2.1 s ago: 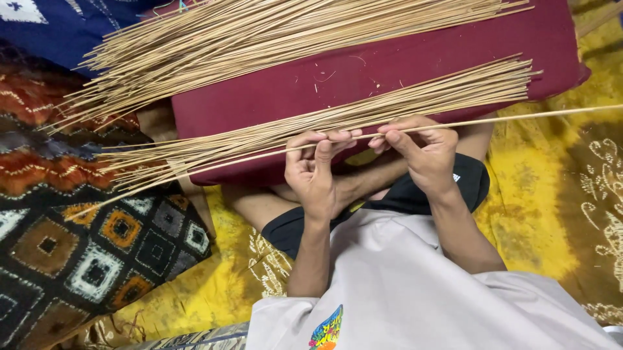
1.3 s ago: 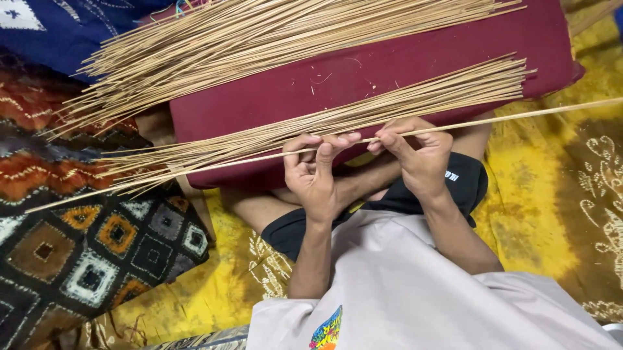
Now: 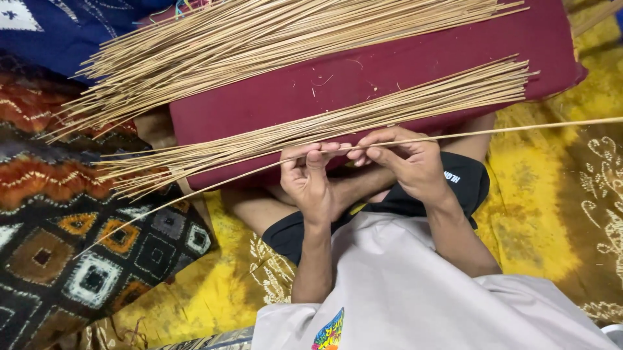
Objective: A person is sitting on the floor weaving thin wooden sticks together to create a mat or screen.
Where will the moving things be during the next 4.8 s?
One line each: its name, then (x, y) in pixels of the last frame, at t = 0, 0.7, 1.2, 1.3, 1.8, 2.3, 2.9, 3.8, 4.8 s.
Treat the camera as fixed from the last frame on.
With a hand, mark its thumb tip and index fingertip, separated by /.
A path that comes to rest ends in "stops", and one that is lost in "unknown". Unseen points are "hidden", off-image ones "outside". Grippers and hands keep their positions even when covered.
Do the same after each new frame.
long thin wooden stick: (346, 149) (326, 156) (335, 156) (335, 157) (339, 155) (338, 156) (331, 159) (330, 160) (314, 153)
left hand: (312, 150)/(313, 147) (335, 148)/(323, 149) (317, 154)/(310, 160) (315, 153)/(308, 160) (314, 153)/(305, 160) (317, 151)/(306, 161) (332, 153)/(322, 157) (330, 154)/(321, 159) (327, 147)/(311, 150)
right hand: (365, 149)/(361, 144) (377, 141)/(372, 141) (376, 151)/(370, 148) (377, 151)/(371, 150) (373, 154)/(369, 149) (375, 152)/(371, 149) (379, 149)/(370, 150) (385, 151)/(373, 146) (380, 139)/(377, 142)

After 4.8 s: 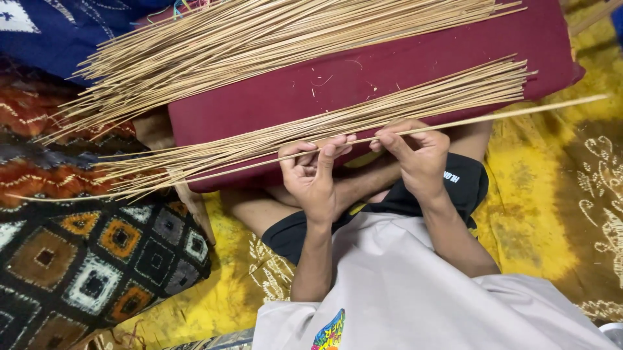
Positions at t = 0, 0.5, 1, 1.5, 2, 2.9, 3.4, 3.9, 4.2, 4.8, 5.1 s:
long thin wooden stick: (313, 151) (311, 154) (312, 159) (311, 164) (311, 162) (300, 163) (301, 161) (289, 173) (290, 168) stops
left hand: (327, 144)/(311, 148) (310, 146)/(296, 156) (312, 150)/(301, 160) (325, 157)/(320, 160) (317, 156)/(312, 160) (321, 153)/(318, 158) (313, 152)/(309, 157) (325, 152)/(320, 159) (317, 152)/(313, 159) (313, 154)/(308, 156) (315, 151)/(310, 155)
right hand: (380, 136)/(377, 139) (376, 148)/(367, 147) (385, 136)/(373, 141) (368, 155)/(361, 155) (377, 158)/(369, 150) (368, 154)/(364, 154) (374, 151)/(368, 142) (373, 145)/(371, 147) (372, 147)/(369, 141) (392, 138)/(392, 138) (378, 143)/(376, 136)

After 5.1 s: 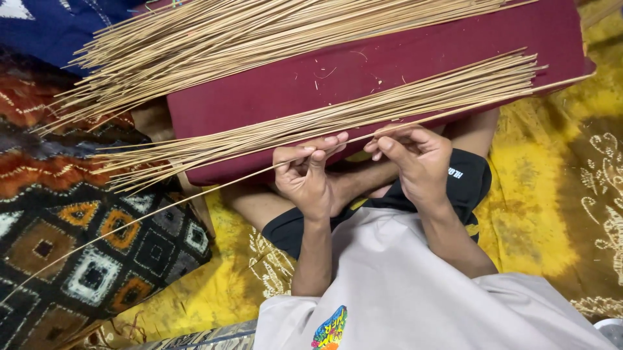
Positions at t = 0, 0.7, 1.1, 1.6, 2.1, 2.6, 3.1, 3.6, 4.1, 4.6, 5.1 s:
long thin wooden stick: (292, 160) (296, 149) (278, 155) (255, 160) (256, 158) (256, 165) (256, 160) (249, 161) (238, 156) (239, 154) (241, 163)
left hand: (317, 148)/(311, 152) (326, 136)/(312, 139) (337, 133)/(303, 129) (321, 136)/(292, 133) (312, 138)/(294, 142) (323, 142)/(315, 139) (329, 139)/(319, 135) (332, 138)/(311, 137) (326, 137)/(308, 140) (326, 137)/(315, 137) (336, 139)/(322, 142)
right hand: (380, 140)/(379, 133) (381, 131)/(380, 131) (378, 129)/(383, 130) (395, 123)/(378, 126) (382, 134)/(379, 129) (405, 115)/(393, 122) (404, 117)/(393, 123) (412, 119)/(402, 125) (397, 134)/(393, 133) (407, 131)/(399, 127) (419, 122)/(405, 124)

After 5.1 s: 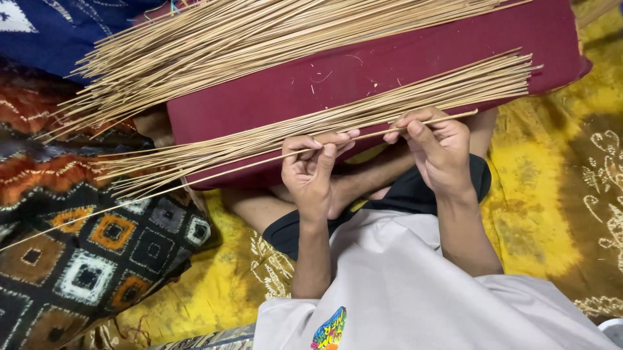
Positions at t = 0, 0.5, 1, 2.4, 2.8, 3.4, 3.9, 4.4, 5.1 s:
long thin wooden stick: (237, 168) (245, 180) (236, 170) (228, 176) (228, 171) (226, 175) (225, 167) (223, 172) (223, 177)
left hand: (331, 142)/(317, 145) (353, 147)/(335, 146) (337, 138)/(314, 147) (324, 142)/(307, 147) (320, 140)/(305, 146) (320, 141)/(306, 148) (313, 138)/(301, 143) (317, 138)/(303, 144) (330, 137)/(315, 146)
right hand: (413, 123)/(401, 126) (425, 126)/(413, 130) (440, 122)/(412, 124) (407, 134)/(403, 137) (410, 137)/(408, 117) (485, 97)/(471, 101) (405, 129)/(401, 133) (407, 128)/(404, 128) (408, 120)/(401, 129)

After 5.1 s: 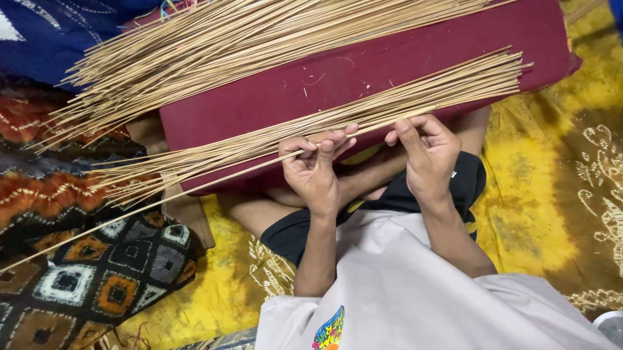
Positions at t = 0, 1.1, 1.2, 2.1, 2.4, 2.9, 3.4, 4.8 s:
long thin wooden stick: (218, 180) (211, 182) (209, 177) (202, 169) (200, 172) (196, 185) (200, 181) (205, 181)
left hand: (324, 137)/(310, 147) (348, 140)/(332, 144) (338, 137)/(327, 143) (321, 136)/(313, 141) (323, 137)/(315, 141) (317, 139)/(307, 146) (323, 141)/(314, 146) (344, 138)/(335, 143)
right hand: (401, 120)/(395, 129) (392, 134)/(385, 134) (401, 131)/(391, 129) (388, 127)/(385, 141) (401, 137)/(373, 134) (364, 139)/(362, 121) (369, 142)/(365, 131) (400, 123)/(400, 125)

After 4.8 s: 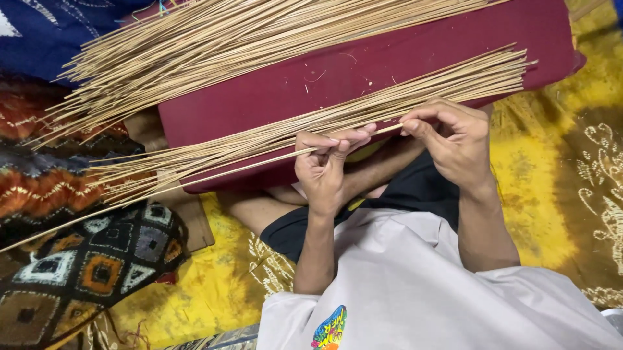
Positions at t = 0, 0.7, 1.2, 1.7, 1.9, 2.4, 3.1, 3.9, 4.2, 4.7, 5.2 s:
long thin wooden stick: (204, 179) (206, 185) (206, 177) (207, 173) (207, 173) (208, 175) (208, 181) (208, 169) (210, 164) (209, 167) (210, 170)
left hand: (345, 136)/(335, 141) (322, 141)/(314, 146) (320, 136)/(309, 142) (322, 134)/(314, 137) (322, 135)/(314, 138) (328, 130)/(320, 134) (332, 127)/(322, 133) (328, 126)/(320, 131) (321, 121)/(315, 125) (328, 125)/(323, 130) (328, 128)/(322, 133)
right hand: (401, 122)/(401, 124) (415, 87)/(410, 92) (393, 103)/(399, 85) (379, 128)/(374, 128) (386, 136)/(376, 128) (393, 119)/(385, 126) (401, 110)/(401, 113) (352, 166)/(354, 171) (358, 187)/(357, 190) (385, 129)/(373, 116) (373, 125)/(368, 131)

